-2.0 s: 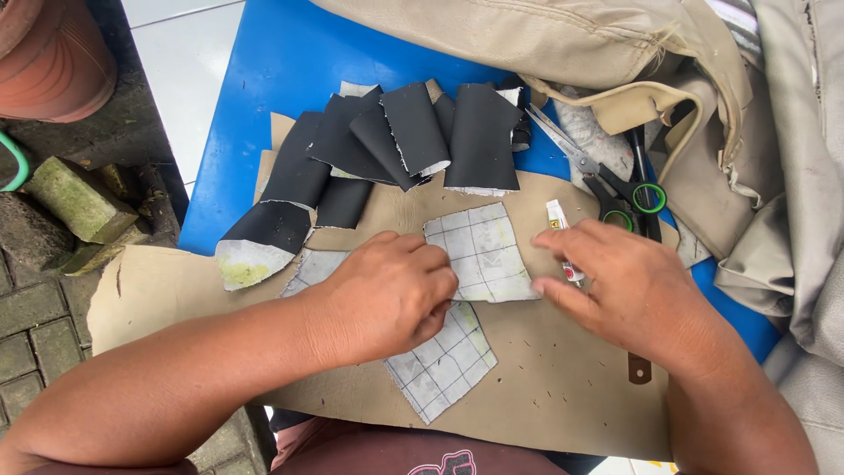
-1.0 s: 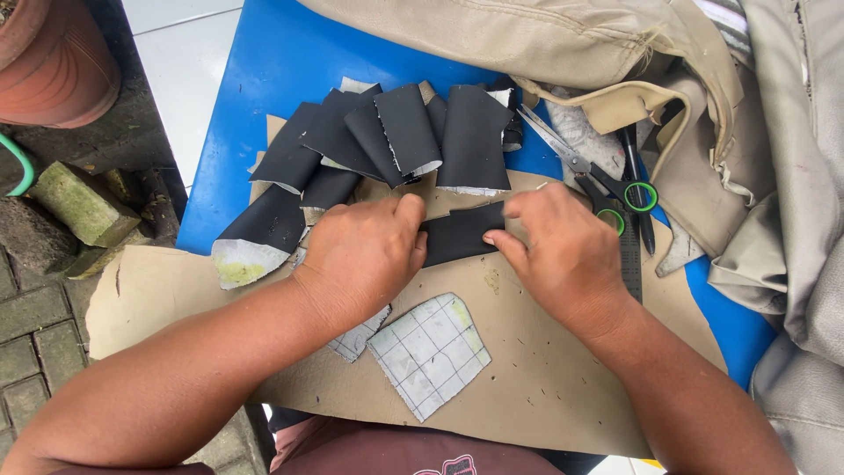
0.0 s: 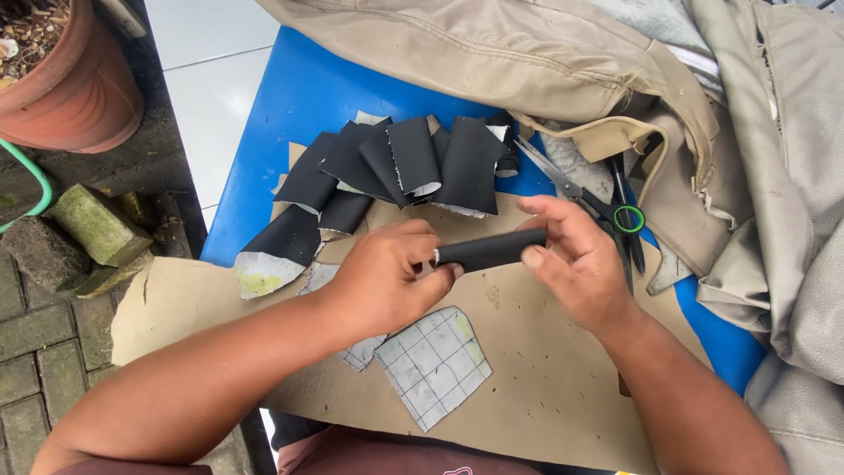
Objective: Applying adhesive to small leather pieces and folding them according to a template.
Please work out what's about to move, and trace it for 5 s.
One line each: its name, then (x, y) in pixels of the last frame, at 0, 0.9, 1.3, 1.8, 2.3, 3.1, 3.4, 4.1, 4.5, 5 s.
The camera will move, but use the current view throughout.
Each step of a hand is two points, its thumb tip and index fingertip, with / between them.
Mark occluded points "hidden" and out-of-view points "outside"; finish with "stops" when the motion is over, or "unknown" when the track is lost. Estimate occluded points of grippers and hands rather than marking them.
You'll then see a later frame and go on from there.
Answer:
black leather piece with gridded backing: (489, 251) (481, 260) (479, 288) (474, 256) (467, 269) (476, 280) (477, 265) (464, 261) stops
left hand: (449, 267)/(438, 271) (454, 255)/(449, 273) (471, 291)/(475, 283) (452, 252)/(458, 236) (444, 252)/(457, 255) (461, 262)/(479, 261) (468, 283)/(475, 248) (440, 276)/(430, 279) (431, 304)/(446, 284) (450, 283)/(433, 270)
right hand: (531, 250)/(528, 200) (505, 272)/(504, 271) (483, 289)/(485, 276) (513, 267)/(534, 246) (514, 259)/(519, 263) (510, 263)/(523, 262) (514, 255)/(528, 257) (479, 271)/(484, 277) (490, 285)/(477, 280) (475, 272)/(498, 278)

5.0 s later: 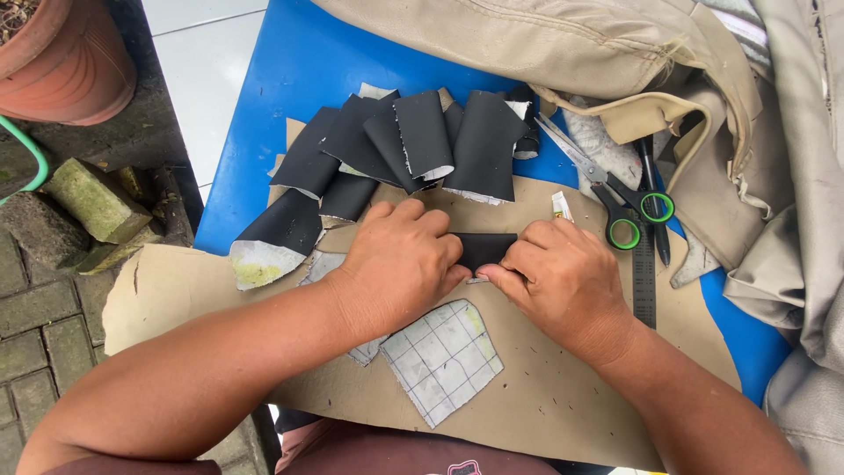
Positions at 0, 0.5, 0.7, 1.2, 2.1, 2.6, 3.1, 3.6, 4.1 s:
black leather piece with gridded backing: (480, 253) (471, 257) (467, 256) (471, 253) (469, 258) (498, 263) (551, 150) stops
black leather piece with gridded backing: (442, 362) (442, 362) (442, 362) (442, 362) (442, 362) (442, 362) (455, 374) (458, 378) (498, 263)
left hand: (460, 273)/(443, 260) (438, 275)/(426, 261) (418, 267)/(408, 263) (449, 289)/(444, 286) (442, 280)/(423, 277) (465, 265)/(469, 247) (463, 353)/(485, 304) (448, 326)/(462, 329) (458, 247)/(461, 248)
right hand: (488, 263)/(513, 270) (477, 273)/(515, 278) (506, 271)/(545, 280) (491, 278)/(487, 279) (509, 273)/(506, 275) (510, 272)/(501, 257) (552, 193)/(571, 142) (571, 194)/(572, 185) (533, 262)/(527, 233)

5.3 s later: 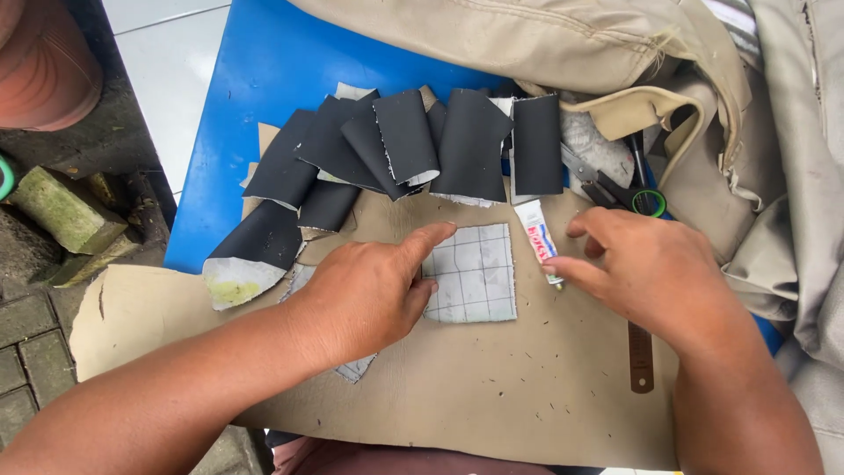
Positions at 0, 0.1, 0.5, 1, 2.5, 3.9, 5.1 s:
white glue tube: (538, 239) (530, 246) (554, 224) (546, 276) (540, 253) (528, 237) (547, 288)
left hand: (426, 286)/(446, 225) (428, 273)/(441, 223) (429, 309)/(427, 308) (476, 341)/(489, 310) (484, 351)/(492, 319) (451, 315)/(440, 331) (454, 318)/(441, 328)
right hand: (551, 265)/(579, 239) (533, 270)/(557, 234) (526, 246)/(537, 211) (532, 285)/(532, 270) (526, 258)/(519, 247) (544, 260)/(540, 251) (557, 292)/(525, 278)

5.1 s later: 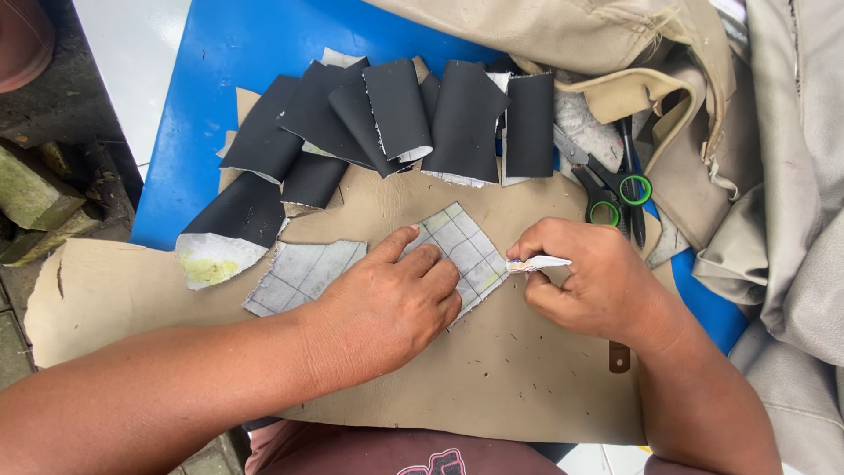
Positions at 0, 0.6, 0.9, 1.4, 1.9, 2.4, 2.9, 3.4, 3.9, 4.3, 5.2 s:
black leather piece with gridded backing: (458, 256) (460, 256) (440, 245) (459, 266) (452, 250) (448, 255) (450, 254) (448, 255) (450, 254) (445, 253) (476, 240)
white glue tube: (538, 265) (544, 204) (544, 194) stops
left hand: (443, 295)/(429, 305) (391, 287)/(414, 298) (392, 258)/(402, 263) (409, 277)/(413, 283) (403, 262)/(385, 270) (401, 268)/(387, 273) (403, 266)/(386, 268) (411, 270)/(435, 243) (444, 269)/(402, 263) (425, 237)/(395, 239) (452, 264)/(453, 251)
right hand: (545, 271)/(514, 256) (553, 243)/(526, 216) (506, 284)/(496, 250) (509, 269)/(503, 272) (495, 250)/(508, 266) (495, 261)/(508, 276) (499, 263)/(505, 268) (483, 258)/(454, 233) (506, 261)/(470, 240) (469, 241)/(477, 234) (487, 309)/(497, 226)

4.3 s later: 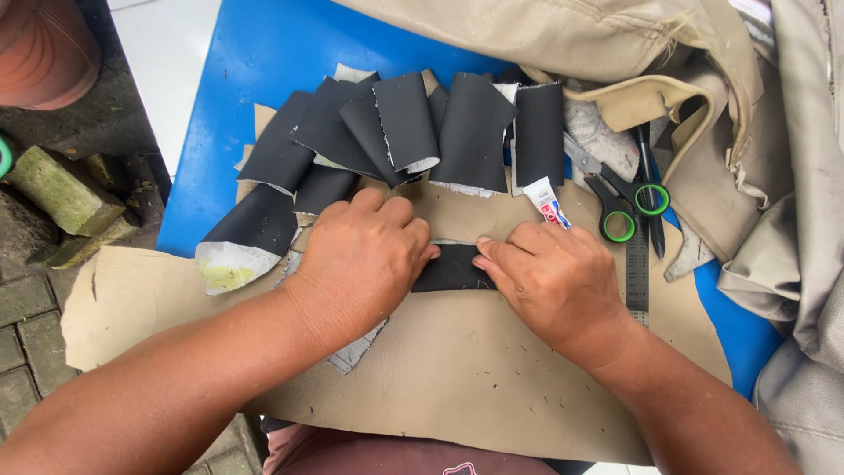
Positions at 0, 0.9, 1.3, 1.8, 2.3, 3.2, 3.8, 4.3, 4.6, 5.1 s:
black leather piece with gridded backing: (454, 267) (483, 255) (469, 268) (477, 280) (488, 262) (515, 155) stops
black leather piece with gridded backing: (353, 348) (353, 348) (353, 348) (353, 348) (353, 348) (356, 327) (494, 330) (486, 271) (485, 254) (479, 254)
white glue tube: (547, 206) (547, 206) (547, 206) (547, 206) (547, 206) (547, 206) (555, 219) (563, 279) (568, 271) (521, 312)
left hand: (434, 250)/(404, 253) (458, 279)/(458, 266) (479, 292)/(472, 280) (476, 279)/(473, 275) (455, 240)/(464, 237) (364, 269)/(358, 280) (470, 316)/(465, 322) (451, 230)/(446, 236) (445, 257)/(430, 263) (459, 305)/(455, 294)
right hand: (477, 255)/(485, 248) (493, 324)/(504, 240) (494, 304)/(501, 269) (481, 300)/(497, 268) (508, 273)/(514, 263) (522, 269)/(523, 240) (560, 243)/(572, 219) (537, 290)/(532, 261) (537, 281)/(545, 255) (497, 317)/(492, 304)

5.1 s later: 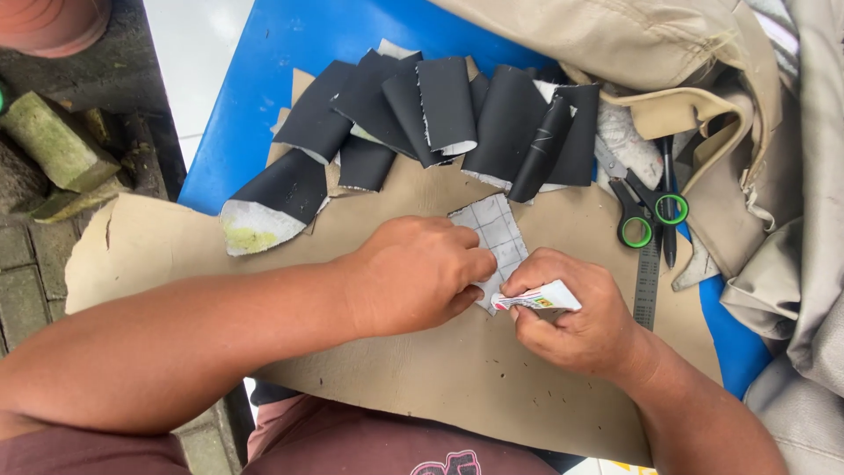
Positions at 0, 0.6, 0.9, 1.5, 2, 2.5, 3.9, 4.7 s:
black leather piece with gridded backing: (492, 243) (491, 245) (491, 246) (497, 253) (495, 243) (492, 246) (493, 244) (509, 257)
white glue tube: (538, 298) (549, 289) (539, 301) (601, 232) (524, 256) (523, 242) (518, 260) (571, 215)
left hand: (468, 290)/(466, 278) (464, 290)/(466, 281) (464, 289)/(467, 280) (463, 280)/(459, 252) (477, 367)/(482, 298) (480, 357)/(478, 293) (484, 352)/(472, 298) (485, 337)/(457, 308)
right hand: (509, 304)/(506, 290) (530, 283)/(513, 281) (516, 299)/(501, 294) (576, 234)/(583, 219) (499, 259)/(500, 238) (502, 245)/(504, 226) (494, 256)/(486, 243) (539, 222)/(543, 201)

